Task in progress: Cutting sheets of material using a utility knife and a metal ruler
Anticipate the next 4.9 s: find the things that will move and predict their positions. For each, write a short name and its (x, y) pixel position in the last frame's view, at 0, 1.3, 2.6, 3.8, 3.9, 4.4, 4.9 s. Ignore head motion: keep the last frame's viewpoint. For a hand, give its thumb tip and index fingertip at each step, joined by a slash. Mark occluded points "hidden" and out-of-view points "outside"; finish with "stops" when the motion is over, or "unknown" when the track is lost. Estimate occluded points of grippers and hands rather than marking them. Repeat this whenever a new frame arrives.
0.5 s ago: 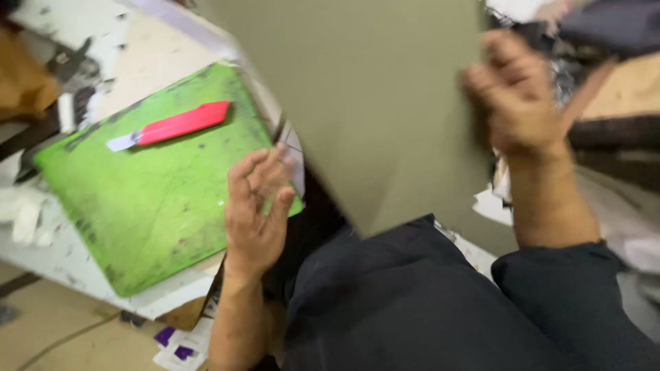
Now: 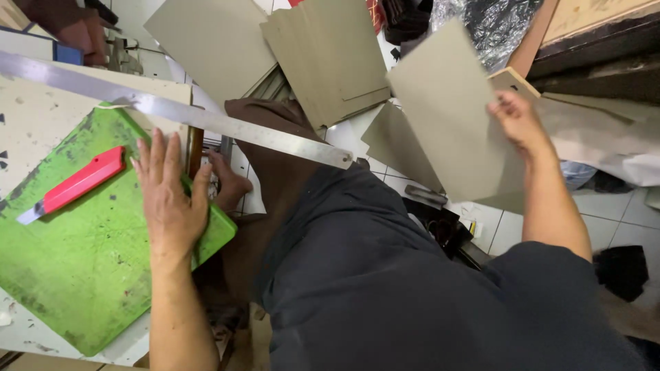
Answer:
grey-green cardboard sheet: (456, 115) (408, 127) stops
long shiny metal ruler: (160, 107) (163, 89) (64, 57) stops
left hand: (207, 168)/(174, 132) (87, 292)/(58, 289) outside outside outside outside (4, 294)/outside
right hand: (488, 104)/(488, 99) (283, 161)/(263, 125) outside outside outside outside outside

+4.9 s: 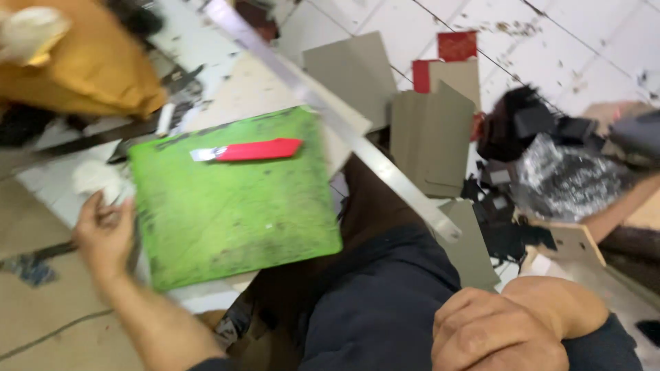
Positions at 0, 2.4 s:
right hand: outside (433, 145)/(437, 148)

